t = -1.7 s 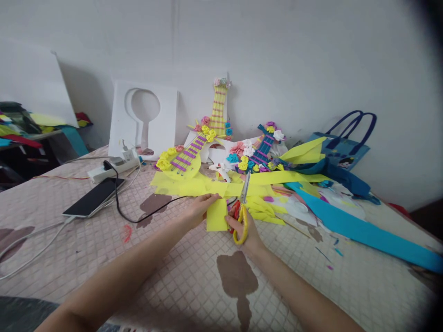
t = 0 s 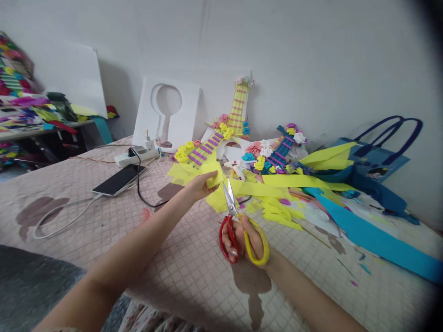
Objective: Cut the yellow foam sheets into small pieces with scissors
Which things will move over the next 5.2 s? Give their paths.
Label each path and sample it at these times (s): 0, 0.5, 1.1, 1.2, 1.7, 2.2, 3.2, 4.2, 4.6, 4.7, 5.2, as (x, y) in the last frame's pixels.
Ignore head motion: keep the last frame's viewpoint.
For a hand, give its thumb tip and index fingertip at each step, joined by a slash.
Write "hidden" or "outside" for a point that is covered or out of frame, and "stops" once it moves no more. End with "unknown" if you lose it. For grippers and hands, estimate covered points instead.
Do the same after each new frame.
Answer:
red and yellow handled scissors: (235, 219) (235, 219) (238, 216) (240, 215) (240, 214) stops
small folded yellow foam piece: (215, 174) (214, 174) (220, 178) (221, 177) (222, 175) (223, 175) (221, 173) (223, 175) (224, 176) stops
left hand: (219, 173)/(216, 172) (219, 173)/(216, 172) (226, 178)/(224, 176) (228, 181)/(226, 177) (229, 185)/(230, 179) (228, 184)/(229, 179) (226, 182)/(228, 177) (228, 186)/(230, 180) (229, 188)/(231, 182) stops
right hand: (247, 214)/(228, 237) (245, 214)/(228, 236) (247, 211)/(230, 229) (248, 210)/(231, 228) (251, 209)/(234, 230) (253, 209)/(233, 229) (252, 211)/(237, 231) stops

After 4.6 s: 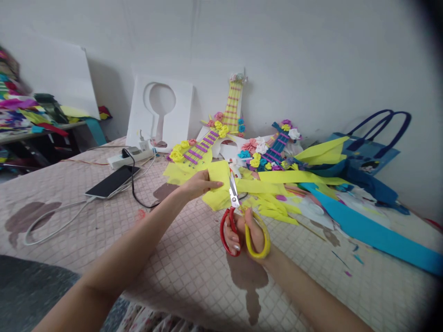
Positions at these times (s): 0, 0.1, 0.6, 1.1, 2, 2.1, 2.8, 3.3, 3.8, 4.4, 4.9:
red and yellow handled scissors: (237, 210) (237, 210) (238, 209) (239, 208) (241, 207) (241, 207) (259, 199) (262, 198) (262, 199) (252, 200) (252, 199)
small folded yellow foam piece: (219, 174) (220, 175) (221, 177) (224, 180) (226, 183) (226, 183) (229, 197) (236, 202) (236, 202) (229, 222) (232, 218)
left hand: (224, 186)/(226, 180) (226, 188)/(227, 182) (226, 188)/(228, 181) (228, 193)/(230, 187) (228, 197)/(233, 188) (228, 198)/(233, 188) (229, 205)/(233, 199) (221, 189)/(214, 191) (224, 182)/(220, 184) (232, 217)/(236, 210) (237, 177)/(228, 173)
right hand: (250, 207)/(230, 226) (250, 206)/(230, 226) (250, 207)/(233, 225) (252, 204)/(234, 224) (255, 203)/(235, 222) (255, 203)/(236, 222) (245, 202)/(250, 206) (246, 203)/(254, 204) (246, 204)/(252, 204) (240, 205)/(243, 208) (239, 207)/(246, 207)

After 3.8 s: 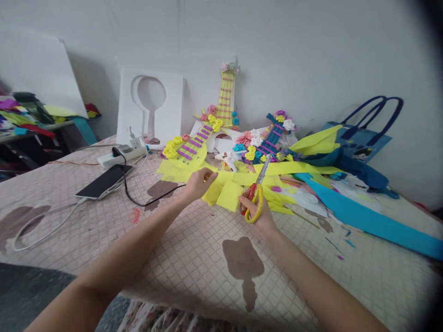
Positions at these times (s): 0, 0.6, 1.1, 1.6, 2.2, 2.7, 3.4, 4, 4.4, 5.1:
red and yellow handled scissors: (256, 191) (246, 193) (247, 192) (250, 190) (251, 190) (253, 188) (253, 190) (247, 193) (228, 209) (227, 209)
small folded yellow foam piece: (230, 196) (224, 215) (228, 211) (229, 208) (229, 208) (227, 205) (232, 200) (217, 184) (208, 177) (208, 176)
left hand: (218, 176)/(215, 179) (227, 210)/(231, 203) (232, 171)/(223, 167) (228, 171)/(227, 164) (214, 180)/(214, 174) (225, 199)/(226, 193) (233, 199)/(233, 197) (218, 182)/(217, 182) (205, 171)/(203, 172) (207, 171)/(205, 171)
right hand: (240, 197)/(247, 196) (235, 199)/(238, 202) (233, 201)/(241, 200) (236, 198)/(244, 198) (236, 198)/(243, 198) (244, 190)/(242, 198) (238, 196)/(246, 196) (247, 191)/(238, 200) (237, 204)/(220, 223) (235, 203)/(220, 223)

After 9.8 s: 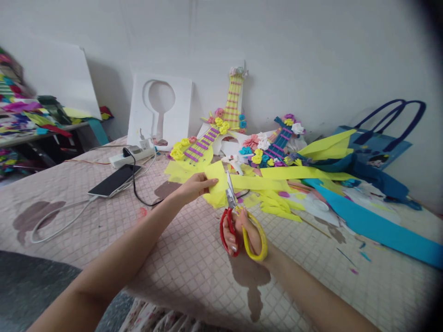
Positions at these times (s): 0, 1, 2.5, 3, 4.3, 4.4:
small folded yellow foam piece: (217, 179) (216, 179) (218, 182) (219, 184) (220, 187) (221, 189)
left hand: (219, 182)/(222, 180) (218, 185)/(222, 182) (218, 184)/(222, 186) (221, 188)/(224, 188) (221, 192)/(223, 193) (221, 195)/(223, 194)

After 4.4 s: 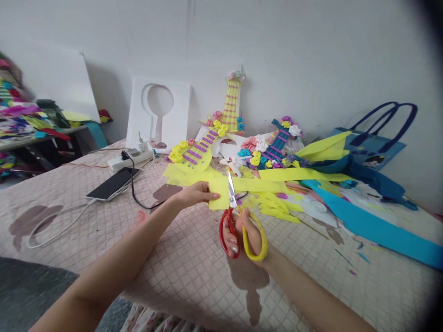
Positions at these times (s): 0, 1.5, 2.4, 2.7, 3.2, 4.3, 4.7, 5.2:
red and yellow handled scissors: (235, 211) (252, 197) (252, 195) (252, 196) (251, 198) stops
long yellow foam strip: (244, 184) (244, 184) (244, 184) (244, 184) (244, 184) (244, 184) (244, 184) (227, 181)
short yellow foam sheet: hidden (201, 178) (205, 164) (208, 177) (214, 194) (202, 161) (207, 166) (207, 166)
left hand: (219, 198)/(222, 197) (197, 176)/(196, 175) (205, 168)/(195, 169) (211, 177)/(207, 179) (216, 188)/(206, 193) (201, 163)/(200, 161) (197, 176)/(200, 174) (194, 177)/(196, 179)
right hand: (246, 207)/(229, 227) (262, 195)/(245, 208) (264, 194)/(246, 208) (263, 194)/(247, 208) (262, 195)/(245, 209) (256, 196)/(242, 210) stops

